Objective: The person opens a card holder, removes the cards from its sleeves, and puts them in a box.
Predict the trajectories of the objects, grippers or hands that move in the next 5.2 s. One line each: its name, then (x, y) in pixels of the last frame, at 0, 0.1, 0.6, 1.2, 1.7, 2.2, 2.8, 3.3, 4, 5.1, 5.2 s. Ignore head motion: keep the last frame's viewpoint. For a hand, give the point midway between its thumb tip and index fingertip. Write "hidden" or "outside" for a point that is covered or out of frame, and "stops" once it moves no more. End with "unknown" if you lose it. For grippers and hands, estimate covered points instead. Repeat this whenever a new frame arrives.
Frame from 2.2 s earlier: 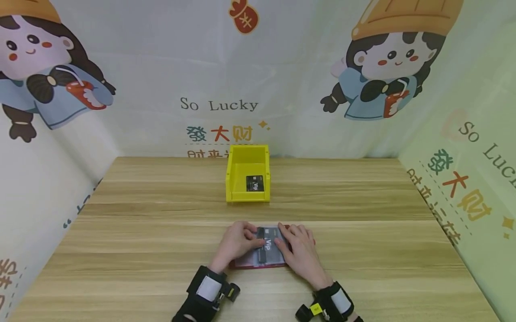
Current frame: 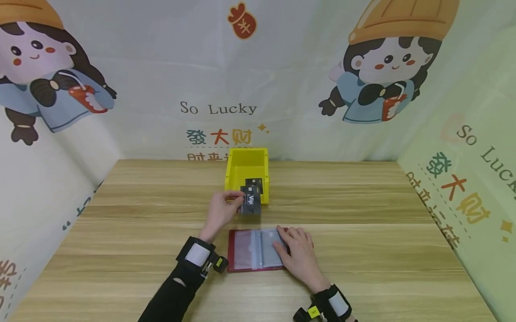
black VIP card: (251, 200) (251, 197) (252, 182) (254, 182) (254, 185) stops
left hand: (239, 195) (240, 192) (241, 180) (245, 179) (247, 188) (247, 189) (249, 189) (254, 214) (253, 246) stops

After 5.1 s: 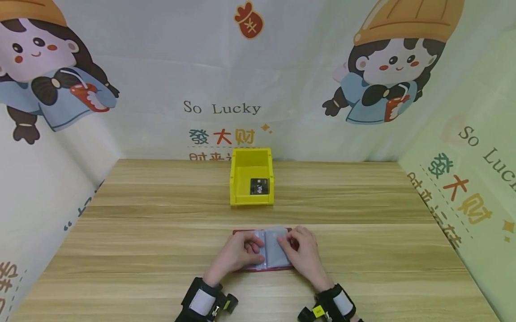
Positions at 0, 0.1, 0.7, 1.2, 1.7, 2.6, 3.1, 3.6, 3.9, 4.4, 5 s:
left hand: (256, 247) (256, 246) (254, 238) (253, 232) (253, 230) (236, 231) (237, 235) (254, 234) (257, 232) (259, 231) (255, 230)
right hand: (274, 236) (275, 237) (274, 239) (267, 241) (260, 245) (257, 246) (273, 231) stops

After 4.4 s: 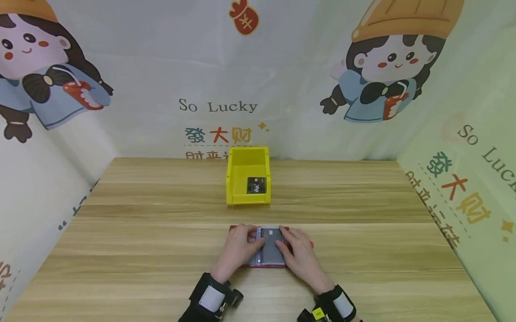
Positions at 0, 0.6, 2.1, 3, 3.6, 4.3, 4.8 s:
plain black chip card: (272, 246) (272, 246) (269, 247) (263, 247) (258, 246) (251, 243) (251, 231)
left hand: (255, 230) (251, 230) (254, 235) (249, 238) (246, 236) (239, 232) (237, 221)

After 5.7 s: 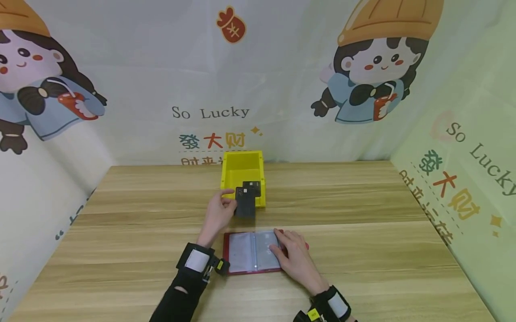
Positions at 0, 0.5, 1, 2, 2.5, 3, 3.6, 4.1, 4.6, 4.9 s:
plain black chip card: (245, 202) (247, 189) (250, 184) (252, 188) stops
left hand: (232, 194) (236, 185) (239, 182) (245, 193) (245, 194) (246, 206) (249, 247) stops

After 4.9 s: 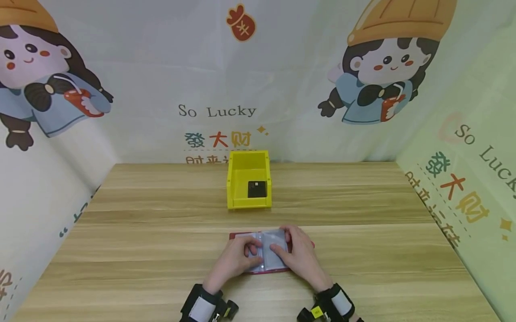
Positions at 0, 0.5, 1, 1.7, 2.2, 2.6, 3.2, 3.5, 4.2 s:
left hand: (256, 248) (255, 247) (252, 240) (251, 227) (243, 229) (234, 228) (229, 229) (233, 234) (252, 238)
right hand: (269, 233) (271, 239) (267, 242) (260, 249) (255, 251) (253, 253) (266, 237) stops

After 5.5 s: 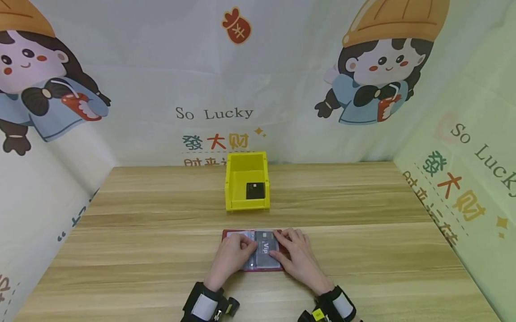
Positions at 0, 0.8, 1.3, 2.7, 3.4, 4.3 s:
black VIP card: (266, 249) (266, 248) (265, 248) (257, 249) (249, 246) (248, 208)
left hand: (250, 241) (251, 242) (251, 242) (245, 243) (238, 238) (234, 204)

